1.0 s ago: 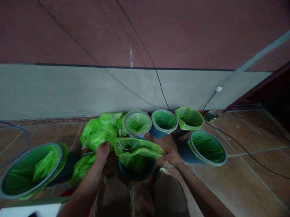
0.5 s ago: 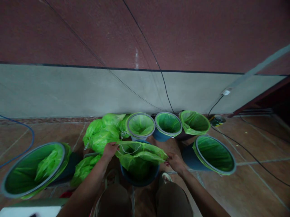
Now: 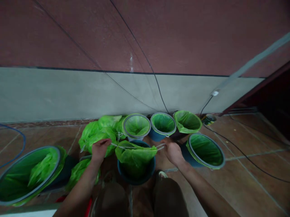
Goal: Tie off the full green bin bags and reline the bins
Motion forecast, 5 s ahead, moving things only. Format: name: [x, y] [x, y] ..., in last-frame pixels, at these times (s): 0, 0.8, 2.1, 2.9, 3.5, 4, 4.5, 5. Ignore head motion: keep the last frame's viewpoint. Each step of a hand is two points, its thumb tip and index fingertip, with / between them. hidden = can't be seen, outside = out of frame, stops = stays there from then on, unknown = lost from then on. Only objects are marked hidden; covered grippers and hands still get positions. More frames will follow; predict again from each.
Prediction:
green bin bag with white drawstring: [135, 159] [135, 166] [131, 152] [134, 162] stops
left hand: [111, 141]/[110, 141] [141, 138]/[145, 136] [147, 153]/[148, 156] [138, 142]/[138, 147] [139, 143]/[142, 146] [139, 141]/[140, 144] [137, 141]/[136, 147] [142, 146]/[142, 144]
right hand: [164, 148]/[160, 145] [134, 149]/[132, 148] [144, 132]/[142, 131] [142, 146]/[144, 152] [138, 144]/[137, 145] [142, 140]/[139, 141] [145, 139]/[145, 142] [140, 140]/[143, 145]

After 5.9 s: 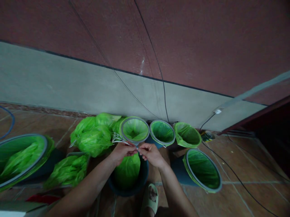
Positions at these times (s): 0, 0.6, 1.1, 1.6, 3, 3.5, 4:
left hand: [138, 149]/[135, 148] [135, 147]/[139, 145] [139, 145]/[139, 141] [139, 147]/[138, 147] unknown
right hand: [137, 149]/[138, 153] [139, 148]/[136, 149] [139, 146]/[138, 148] [137, 147]/[138, 149] [135, 154]/[131, 154] [131, 163]/[131, 155] [131, 150]/[133, 143]

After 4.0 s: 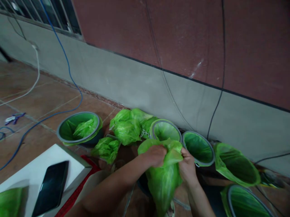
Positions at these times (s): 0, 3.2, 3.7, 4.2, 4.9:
green bin bag with white drawstring: [162, 174] [132, 123] stops
green bin bag with white drawstring: hidden [162, 161] [175, 158] [167, 145] [188, 164]
left hand: [164, 162]/[165, 159] [160, 128]/[162, 132] [149, 121]/[149, 123] [168, 130]/[171, 134] [179, 142]/[171, 139]
right hand: [171, 154]/[172, 147] [161, 159]/[166, 146] [222, 169]/[218, 169] [183, 172]/[191, 157] unknown

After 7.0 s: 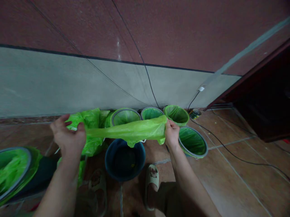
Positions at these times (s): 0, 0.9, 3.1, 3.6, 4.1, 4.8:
green bin bag with white drawstring: [129, 131] [120, 138] [128, 123] [126, 131] [127, 126] [130, 128]
left hand: [88, 121]/[76, 113] [91, 122]/[92, 121] unknown
right hand: [166, 119]/[164, 126] [148, 138]/[146, 138] [218, 116]/[207, 110] [147, 140]/[148, 144] [140, 139]/[136, 142] [143, 140]/[141, 142]

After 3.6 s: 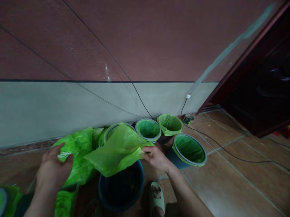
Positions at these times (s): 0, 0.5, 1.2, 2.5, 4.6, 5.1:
green bin bag with white drawstring: [119, 151] [119, 145] [123, 146] [96, 147] [147, 132] [137, 131]
right hand: [141, 157]/[144, 161] [134, 157]/[130, 162] [138, 156]/[137, 159] [133, 168]/[130, 159] unknown

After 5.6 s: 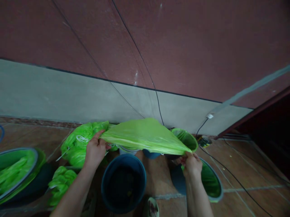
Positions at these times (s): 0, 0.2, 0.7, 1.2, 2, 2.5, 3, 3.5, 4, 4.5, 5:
green bin bag with white drawstring: [145, 136] [141, 135] [144, 141] [149, 163] [146, 159] [122, 165] [131, 171] [135, 169] [136, 162] [134, 159] [126, 148]
left hand: [105, 138]/[104, 129] [100, 135]/[97, 125] [122, 151]/[126, 154] [125, 153]/[129, 158] [134, 157]/[132, 153] unknown
right hand: [185, 151]/[187, 151] [183, 152]/[186, 147] [158, 150]/[153, 139] [146, 153]/[141, 153] [172, 142]/[179, 133] [159, 151]/[148, 157] [158, 160]/[159, 153] [176, 149]/[178, 149] [177, 151]/[179, 147] [172, 161]/[169, 152] [178, 149]/[175, 147]

